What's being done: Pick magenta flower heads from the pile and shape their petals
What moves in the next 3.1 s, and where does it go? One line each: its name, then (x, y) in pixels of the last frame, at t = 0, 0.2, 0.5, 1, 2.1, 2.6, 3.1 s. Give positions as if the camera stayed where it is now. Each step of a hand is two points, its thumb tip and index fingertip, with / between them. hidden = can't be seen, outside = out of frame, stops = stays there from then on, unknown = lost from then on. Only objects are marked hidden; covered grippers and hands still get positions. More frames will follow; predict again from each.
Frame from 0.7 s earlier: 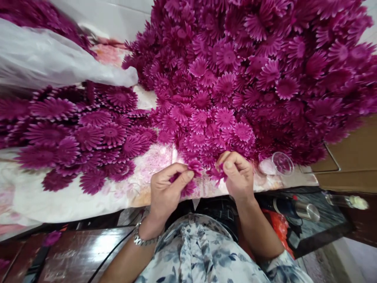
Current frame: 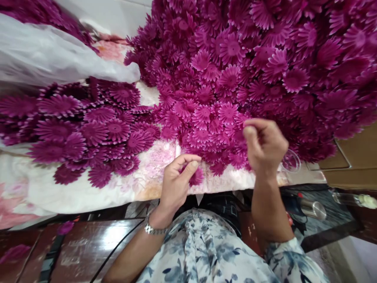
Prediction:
magenta flower head: (196, 175) (191, 174) (194, 172) (230, 138) hidden hidden hidden
small stack of magenta flower heads: (139, 141) (139, 141) (139, 141) (139, 141) (139, 141) (126, 127) (132, 141)
left hand: (200, 162)/(201, 161) (191, 158)/(195, 157) (188, 163)/(193, 155) (175, 162)/(180, 155) (115, 167)/(126, 164) (108, 170)/(116, 166) (98, 160)/(117, 149)
right hand: (250, 129)/(246, 122) (246, 131)/(247, 117) (192, 177)/(195, 175) (237, 135)/(232, 135) (147, 148)/(148, 149) (111, 135)/(105, 121) (129, 138)/(117, 137)

